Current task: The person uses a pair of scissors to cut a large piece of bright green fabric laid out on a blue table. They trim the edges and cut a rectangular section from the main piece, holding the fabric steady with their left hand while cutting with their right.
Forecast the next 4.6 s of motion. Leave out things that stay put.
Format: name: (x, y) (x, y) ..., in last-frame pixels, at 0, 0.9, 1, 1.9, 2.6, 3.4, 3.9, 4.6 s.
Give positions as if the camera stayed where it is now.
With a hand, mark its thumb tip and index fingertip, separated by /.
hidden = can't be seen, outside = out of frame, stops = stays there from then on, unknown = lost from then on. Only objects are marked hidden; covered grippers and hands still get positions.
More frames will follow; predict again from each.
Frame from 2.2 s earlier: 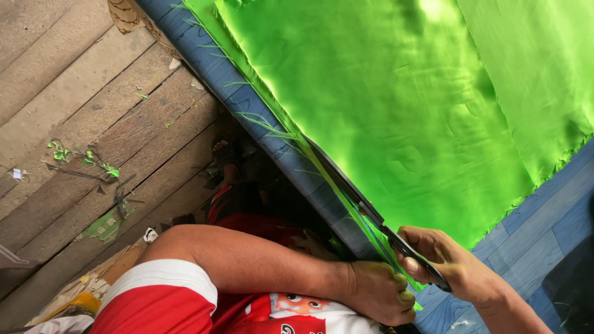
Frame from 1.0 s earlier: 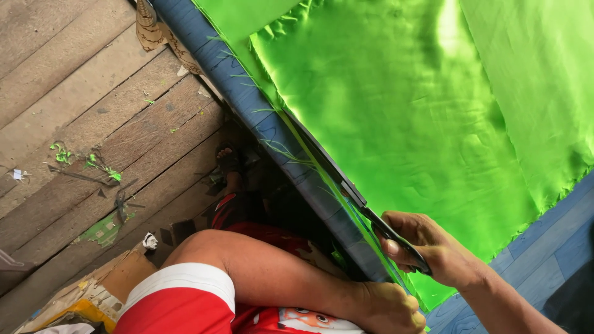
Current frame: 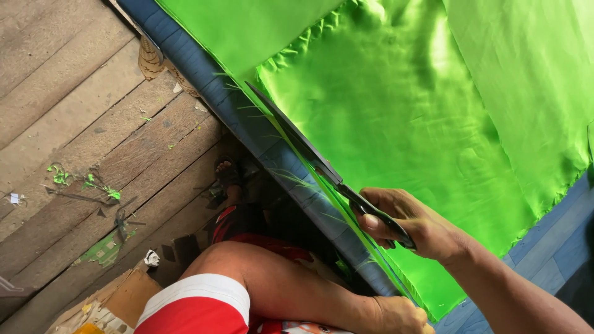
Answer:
large black-handled scissors: (330, 174) (313, 162) (316, 167) (258, 282) (136, 238) (124, 200) (127, 191) (136, 155)
left hand: (416, 330)/outside (413, 323)/(410, 325) (411, 320)/(409, 322) (189, 54)/(212, 40) (190, 58)/(196, 55) (208, 45)/(204, 28) (206, 42)/(214, 30) (208, 38)/(216, 30)
right hand: (362, 223)/(367, 231) (336, 207)/(351, 216) (340, 209)/(357, 223) outside (71, 302)/(65, 282) (13, 264)/(12, 249) (22, 231)/(29, 226) (38, 192)/(58, 184)

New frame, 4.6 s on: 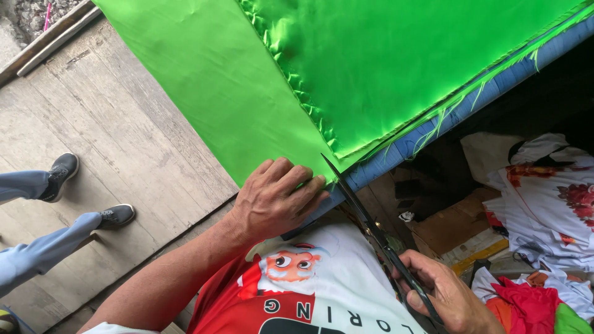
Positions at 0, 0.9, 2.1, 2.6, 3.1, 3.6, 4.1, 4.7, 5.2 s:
large black-handled scissors: (377, 235) (376, 233) (338, 188) (327, 169) (318, 154) (303, 127) (281, 95) (263, 74) (263, 74)
left hand: (327, 189)/(319, 182) (326, 188)/(315, 183) (321, 185)/(307, 182) (322, 187)/(304, 186) (320, 187)/(296, 195) (309, 185)/(301, 196) (308, 188)/(308, 197) (307, 190)/(305, 198) (311, 195)/(303, 202)
right hand: (407, 292)/(393, 279) (400, 284)/(392, 279) (356, 235)/(360, 242) (344, 217)/(355, 227) (332, 203)/(337, 211) (316, 178)/(329, 188) (296, 148)/(313, 162) (280, 126)/(300, 142) (283, 124)/(299, 142)

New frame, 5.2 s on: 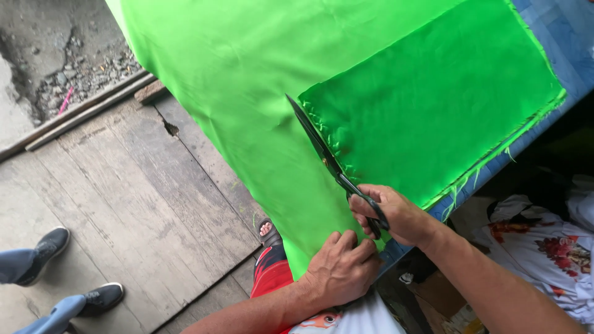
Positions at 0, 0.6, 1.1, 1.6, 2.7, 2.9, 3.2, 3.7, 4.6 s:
large black-handled scissors: (331, 162) (454, 290) (488, 285) (525, 265) (310, 195) (287, 174) (247, 158) (227, 165) (244, 214)
left hand: (373, 258)/(367, 265) (382, 254)/(386, 247) (386, 238)/(393, 227) (232, 191)/(240, 181) (264, 108)/(286, 97) (259, 104)/(284, 96) (254, 92)/(276, 94) (249, 78)/(266, 81) (243, 83)/(265, 89)
right hand: (353, 200)/(359, 213) outside outside/(485, 331) (531, 323)/(487, 302) (324, 256)/(289, 254) (289, 232)/(258, 232) (221, 203)/(200, 202) (184, 210)/(163, 198) (204, 259)/(192, 253)

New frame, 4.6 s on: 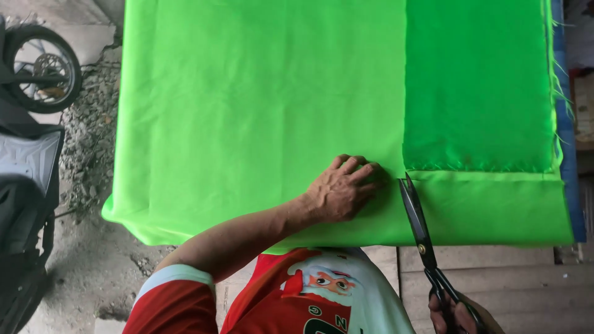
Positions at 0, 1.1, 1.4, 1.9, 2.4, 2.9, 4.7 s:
large black-handled scissors: (424, 250) (411, 245) (405, 247) (404, 245) (405, 246) (402, 247) (397, 251)
left hand: (373, 199)/(385, 186) (377, 186)/(388, 178) (377, 184)/(390, 176) (375, 184)/(389, 177) (376, 184)/(390, 177) (376, 184)/(389, 176) (427, 74)/(426, 31)
right hand: (451, 304)/(433, 307) (423, 298)/(412, 305) (411, 305)/(415, 313) (414, 297)/(411, 304) (420, 297)/(401, 302) (414, 294)/(396, 300) (396, 303)/(397, 300)

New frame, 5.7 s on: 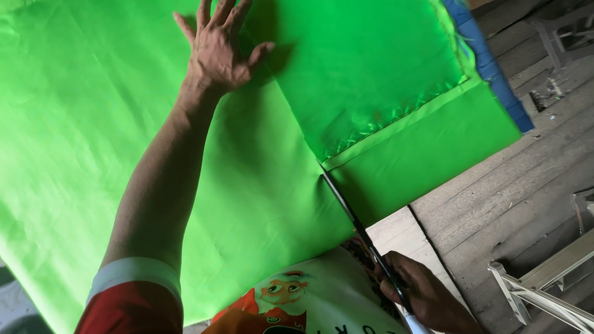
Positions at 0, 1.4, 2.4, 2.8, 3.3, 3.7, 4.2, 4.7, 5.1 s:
large black-handled scissors: (362, 232) (352, 218) (333, 188) (325, 168) (313, 148) (305, 141) (284, 114) (270, 87) (257, 68)
left hand: (272, 43)/outside (297, 188)/(291, 158) (291, 189)/(280, 168) (292, 189)/(283, 166) (289, 189)/(283, 165) (287, 190)/(280, 167) (286, 191)/(279, 171) stops
right hand: (382, 283)/(381, 286) (372, 265)/(369, 270) (346, 235)/(355, 245) (339, 217)/(340, 221) (330, 190)/(329, 201) (322, 185)/(327, 195) (301, 156)/(307, 170) (288, 124)/(292, 143) (275, 103)/(286, 125)

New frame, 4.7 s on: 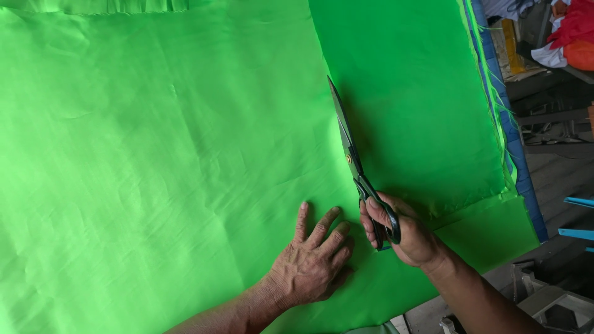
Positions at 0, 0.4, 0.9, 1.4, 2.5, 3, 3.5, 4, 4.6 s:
large black-handled scissors: (353, 160) (348, 141) (341, 122) (333, 97) (323, 50) (324, 45) (318, 30) (315, 20) (312, 12)
right hand: (368, 201)/(363, 217) (362, 180)/(363, 200) (353, 159)/(363, 181) (346, 132)/(353, 151) (334, 79)/(341, 102) (336, 71)/(339, 99) (329, 51)/(335, 83) (324, 42)/(332, 72) (317, 34)/(329, 60)

